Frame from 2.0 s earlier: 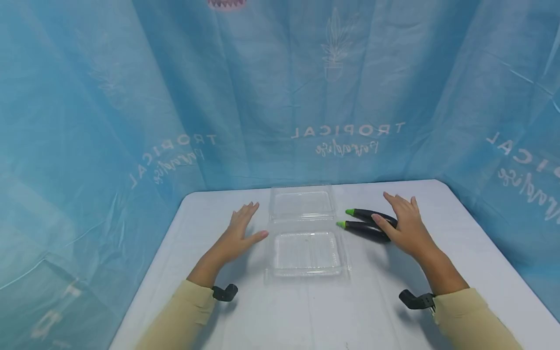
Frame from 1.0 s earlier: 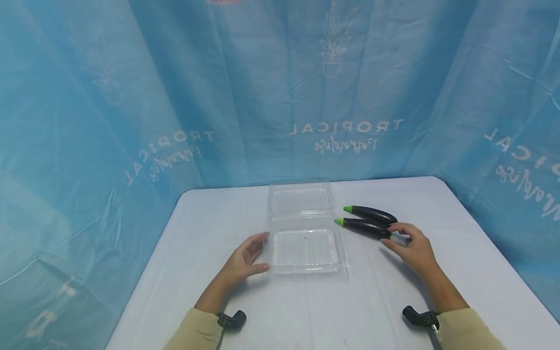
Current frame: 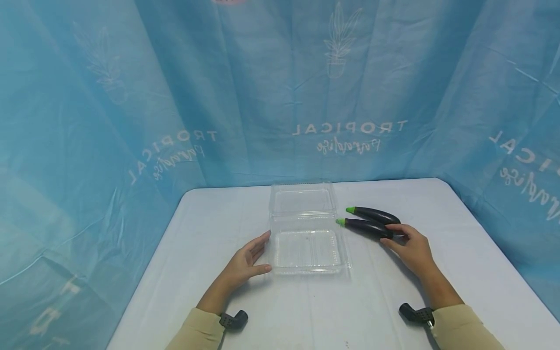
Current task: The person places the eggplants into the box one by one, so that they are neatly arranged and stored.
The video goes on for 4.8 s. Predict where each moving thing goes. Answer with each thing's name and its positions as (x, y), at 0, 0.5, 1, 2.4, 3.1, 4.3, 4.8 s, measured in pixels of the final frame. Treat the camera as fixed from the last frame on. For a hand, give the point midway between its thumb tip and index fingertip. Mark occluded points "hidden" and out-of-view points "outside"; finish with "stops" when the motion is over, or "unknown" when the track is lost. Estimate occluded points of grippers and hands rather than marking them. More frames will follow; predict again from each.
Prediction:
dark purple eggplant with green stem: (366, 227) (369, 223) (348, 219) (304, 237) (305, 237) (307, 244) (307, 244)
right hand: (377, 233) (382, 229) (362, 226) (313, 235) (315, 236) (332, 223) (365, 212)

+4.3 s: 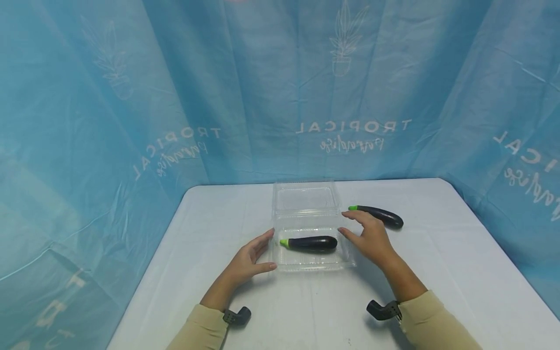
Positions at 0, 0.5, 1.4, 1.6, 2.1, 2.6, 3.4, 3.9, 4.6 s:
dark purple eggplant with green stem: (379, 214) (379, 214) (379, 214) (379, 214) (378, 215) (377, 214) (374, 210) (366, 210) (322, 245)
right hand: (335, 221) (368, 211) (389, 217) (388, 219) (386, 221) (385, 219) (385, 212) (378, 214) (336, 245)

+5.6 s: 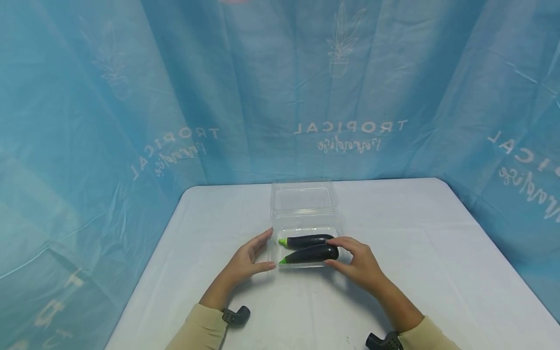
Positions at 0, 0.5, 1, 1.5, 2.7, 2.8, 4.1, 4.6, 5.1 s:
left hand: (267, 246) (267, 247) (267, 246) (267, 247) (266, 244) (263, 240) (265, 218) stops
right hand: (320, 252) (316, 249) (317, 247) (318, 246) (339, 227) (344, 223) (338, 213) stops

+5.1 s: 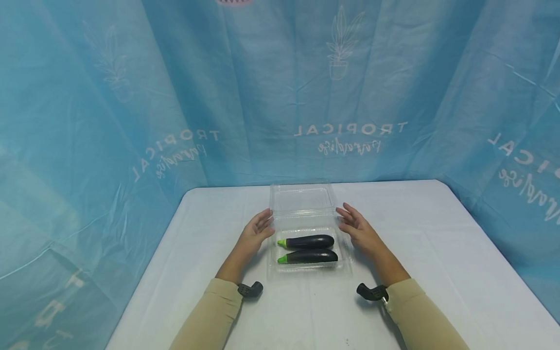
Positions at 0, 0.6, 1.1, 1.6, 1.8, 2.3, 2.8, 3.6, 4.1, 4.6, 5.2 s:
clear plastic clamshell box: (304, 229) (305, 228) (305, 219) (307, 237) (307, 240) (307, 244) stops
left hand: (267, 218) (266, 217) (264, 216) (264, 218) (261, 217) (263, 227) (265, 243) stops
right hand: (335, 214) (335, 213) (336, 211) (337, 216) (341, 214) (338, 220) (339, 231) (340, 238) stops

